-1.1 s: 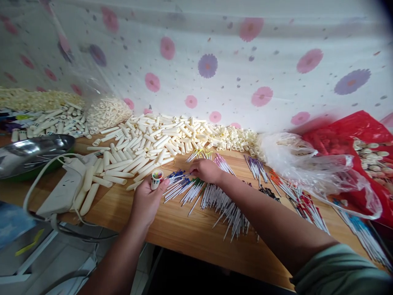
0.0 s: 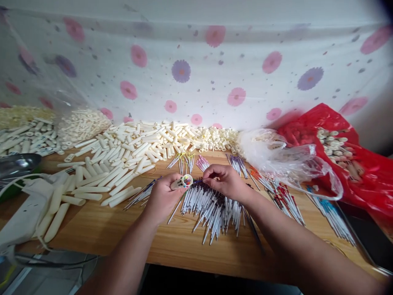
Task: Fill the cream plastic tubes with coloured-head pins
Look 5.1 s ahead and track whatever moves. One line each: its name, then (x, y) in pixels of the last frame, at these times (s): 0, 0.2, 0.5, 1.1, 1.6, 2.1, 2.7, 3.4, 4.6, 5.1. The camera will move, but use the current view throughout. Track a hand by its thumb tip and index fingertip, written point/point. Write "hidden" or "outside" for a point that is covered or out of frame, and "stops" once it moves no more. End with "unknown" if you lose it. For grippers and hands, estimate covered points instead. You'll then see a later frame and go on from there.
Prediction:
cream slotted plastic tube: (184, 182) (202, 183) (210, 170) (207, 173) (212, 180) (214, 181) (219, 175) (216, 171) (216, 172) (219, 173)
blue-headed pin: (198, 181) (203, 180) (210, 179) (223, 176) (253, 186) (238, 182) (231, 176) hidden hidden hidden
left hand: (189, 185)/(187, 187) (201, 188)/(200, 187) (217, 183)/(214, 185) (223, 179)/(218, 183) (223, 180)/(220, 180) (222, 180)/(220, 181) (216, 175)/(217, 172) (214, 172)/(210, 168) (215, 174)/(212, 171) (218, 175)/(214, 174)
right hand: (205, 181)/(206, 182) (217, 182)/(219, 183) (223, 180)/(223, 180) (227, 176)/(228, 177) (266, 193)/(257, 195) (246, 194)/(244, 188) (237, 179)/(232, 175) (235, 176)/(228, 175) (234, 174)/(232, 180) (240, 172)/(237, 175)

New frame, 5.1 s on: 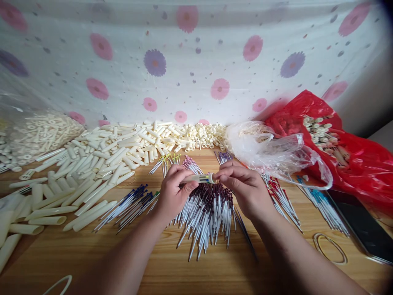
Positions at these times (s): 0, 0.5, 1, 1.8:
cream slotted plastic tube: (199, 179) (201, 180) (179, 183) (177, 177)
left hand: (198, 181)/(196, 179) (197, 186)/(202, 187) (195, 182)/(187, 192) (189, 176)/(180, 188)
right hand: (222, 175)/(219, 180) (218, 190)/(208, 180) (227, 150)/(222, 150) (195, 152)/(197, 148)

